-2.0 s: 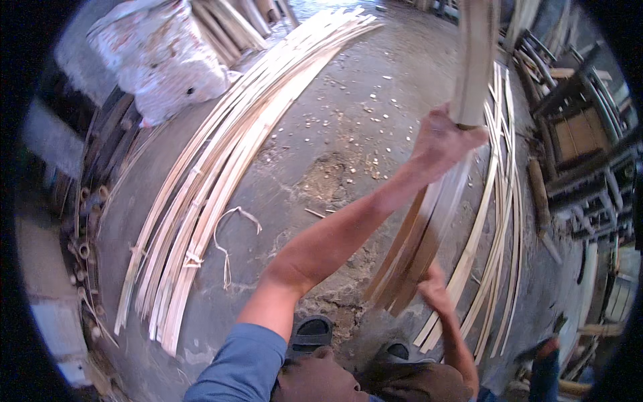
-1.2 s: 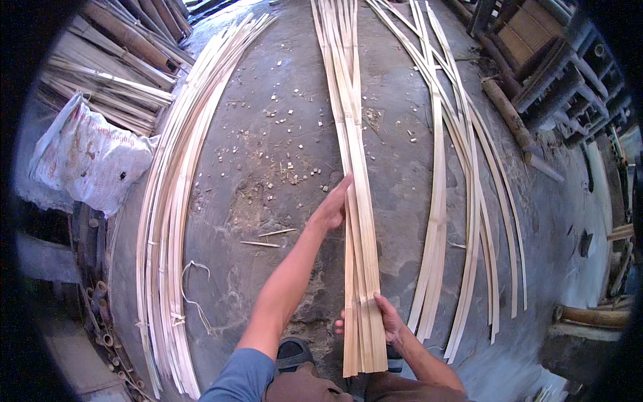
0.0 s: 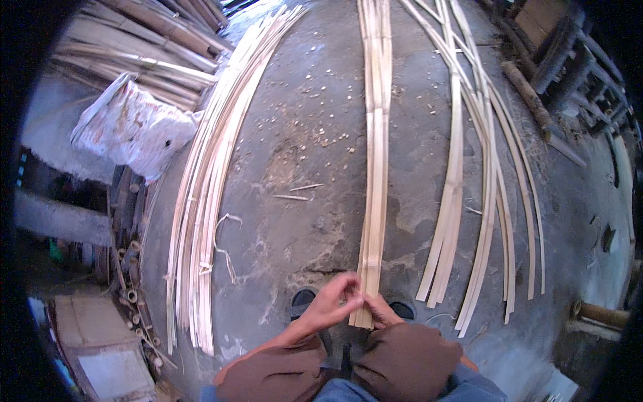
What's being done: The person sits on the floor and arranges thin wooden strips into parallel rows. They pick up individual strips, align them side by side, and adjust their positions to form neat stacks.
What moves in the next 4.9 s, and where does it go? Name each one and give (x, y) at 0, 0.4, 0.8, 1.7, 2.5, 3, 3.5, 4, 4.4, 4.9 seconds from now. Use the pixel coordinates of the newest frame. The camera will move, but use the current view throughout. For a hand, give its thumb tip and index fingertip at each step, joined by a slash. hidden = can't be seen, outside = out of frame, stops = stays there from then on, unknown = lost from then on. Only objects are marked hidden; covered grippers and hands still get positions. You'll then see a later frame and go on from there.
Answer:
bundle of bamboo strips: (378, 146) (375, 166) (380, 159) (410, 196) stops
thin bamboo strip: hidden hidden hidden hidden (400, 223) (346, 192) (345, 183) (350, 192) (346, 194) (340, 191)
thin bamboo strip: hidden hidden hidden hidden hidden hidden (412, 195) (370, 193) stops
left hand: (355, 287)/(353, 275) (351, 298)/(349, 288) (387, 244)/(391, 248) (358, 288)/(361, 287) (366, 328)/(372, 313) (344, 289)/(349, 290) (347, 279)/(352, 284) (355, 289)/(359, 295) (351, 288)/(355, 288) (345, 284)/(349, 287)
right hand: (358, 292)/(352, 291) (363, 297)/(358, 298) (364, 303)/(368, 303) (417, 316)/(426, 309) (395, 323)/(392, 322) (402, 302)/(417, 292) (393, 312)/(407, 298) (367, 306)/(375, 292) (369, 299)/(379, 284) (366, 302)/(373, 286)

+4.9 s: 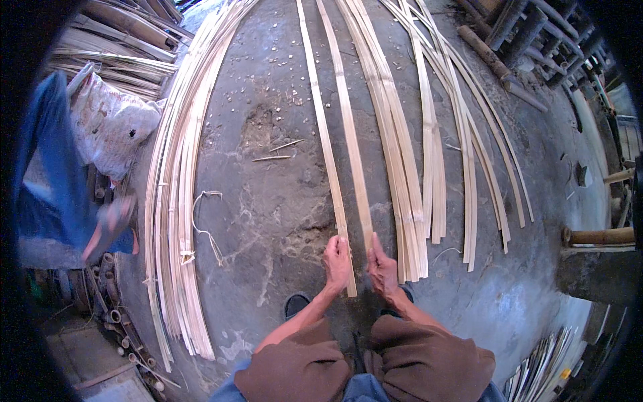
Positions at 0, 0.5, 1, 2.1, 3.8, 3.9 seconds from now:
thin bamboo strip: (325, 141) (327, 144) (323, 140) (323, 140) (313, 145) (313, 144)
thin bamboo strip: (352, 141) (339, 145) (319, 145) stops
left hand: (343, 239)/(347, 242) (351, 249)/(348, 245) (349, 257)/(336, 252) (353, 241)/(347, 217) (334, 233)/(323, 224) (334, 233)/(324, 223)
right hand: (370, 253)/(374, 234) (356, 262)/(359, 242) (401, 241)/(410, 224) (361, 242)/(364, 227) (348, 252)/(353, 238) (347, 251)/(353, 236)

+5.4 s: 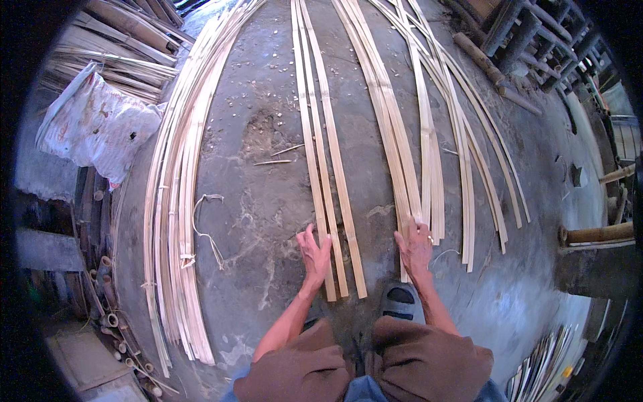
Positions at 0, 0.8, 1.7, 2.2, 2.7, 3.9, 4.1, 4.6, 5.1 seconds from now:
thin bamboo strip: hidden (345, 137) (340, 151) (332, 141) stops
thin bamboo strip: hidden hidden hidden hidden (391, 126) (347, 139) (355, 138) (356, 137) (337, 137)
left hand: (327, 238)/(315, 227) (354, 234)/(344, 208) (357, 239)/(351, 214) (359, 240)/(355, 215) (359, 240)/(354, 216) (358, 240)/(354, 215) (360, 240)/(356, 215) (351, 235)/(341, 212) (336, 235)/(320, 213)
right hand: (397, 234)/(406, 219) (371, 236)/(375, 223) (365, 246)/(368, 231) (413, 225)/(420, 219) (413, 225)/(420, 211) (365, 240)/(368, 221) (371, 239)/(377, 220) (379, 239)/(387, 222) (355, 238)/(363, 221)

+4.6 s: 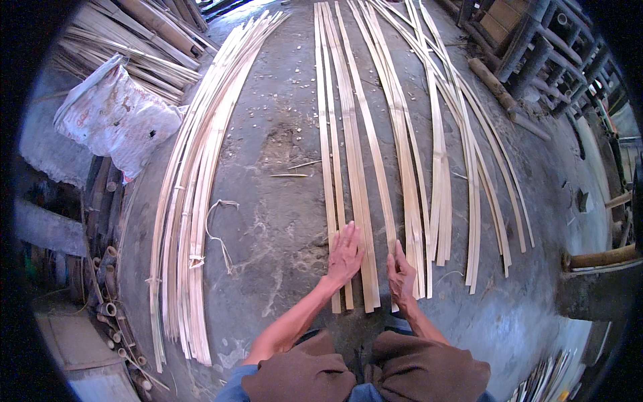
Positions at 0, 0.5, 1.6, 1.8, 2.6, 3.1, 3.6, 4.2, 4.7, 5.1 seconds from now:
thin bamboo strip: (351, 158) (351, 158) (346, 161) (343, 161) (320, 158) (324, 166) (322, 156) stops
thin bamboo strip: (378, 158) (360, 157) stops
thin bamboo strip: hidden hidden hidden hidden hidden hidden hidden (392, 157) (402, 156) (378, 158)
left hand: (363, 251)/(356, 228) (349, 250)/(336, 228) (344, 237)/(345, 239) (344, 239)/(345, 241) (330, 225)/(322, 213) (335, 227)/(322, 213) (358, 244)/(348, 225) (377, 262)/(371, 235) stops
right hand: (390, 258)/(399, 242) (368, 254)/(376, 239) (356, 259)/(363, 243) (356, 260)/(362, 244) (330, 263)/(333, 244) (390, 257)/(394, 247) (409, 257)/(415, 240) (400, 262)/(407, 247) (404, 256)/(412, 241) (393, 257)/(398, 247)

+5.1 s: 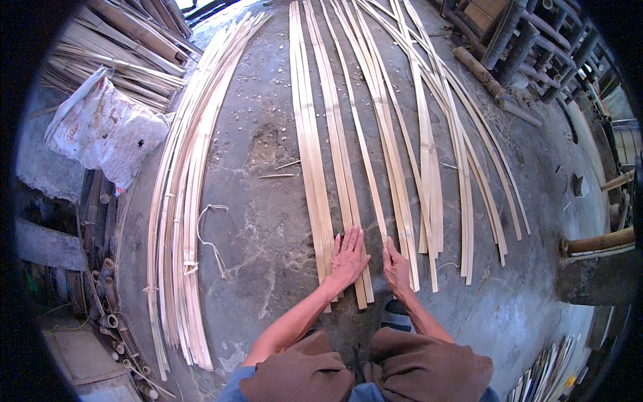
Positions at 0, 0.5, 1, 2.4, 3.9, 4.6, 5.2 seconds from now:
thin bamboo strip: (337, 153) (337, 153) (337, 153) (337, 153) (337, 153) (327, 151) (304, 147)
thin bamboo strip: (365, 153) (355, 153) (354, 159) (344, 152) stops
thin bamboo strip: hidden hidden hidden (390, 152) (368, 149) (350, 150) (351, 151)
left hand: (368, 257)/(361, 230) (363, 254)/(360, 231) (363, 254)/(363, 231) (372, 260)/(368, 234) (368, 253)/(362, 230) (346, 232)/(346, 229) (321, 214)/(329, 217)
right hand: (386, 252)/(390, 241) (370, 251)/(374, 237) (370, 257)/(372, 242) (399, 245)/(406, 232) (384, 255)/(388, 235) (348, 255)/(351, 237) (345, 260)/(343, 243)

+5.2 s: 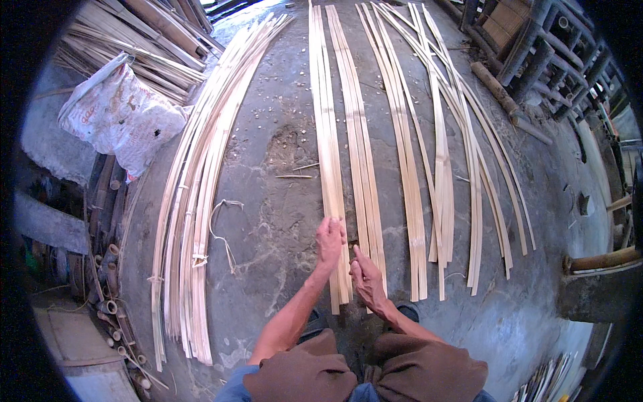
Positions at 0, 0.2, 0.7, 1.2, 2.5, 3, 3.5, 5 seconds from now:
thin bamboo strip: (354, 156) (354, 156) (354, 156) (354, 156) (354, 156) (354, 156) (346, 156) (307, 165)
thin bamboo strip: (424, 153) (424, 153) (424, 153) (432, 168) (384, 158) (373, 155) (368, 156) (368, 161)
left hand: (335, 218)/(342, 221) (321, 222)/(328, 229) (324, 241)/(316, 229) (335, 248)/(322, 230) (382, 266)/(380, 240) (375, 242)/(369, 227) (357, 230)/(363, 233) (317, 235)/(308, 225)
right hand: (355, 264)/(355, 247) (360, 269)/(357, 257) (411, 256)/(420, 243) (431, 249)/(441, 236) (399, 253)/(404, 242) (386, 257)/(392, 242) (360, 257)/(364, 239) (384, 270)/(382, 261)

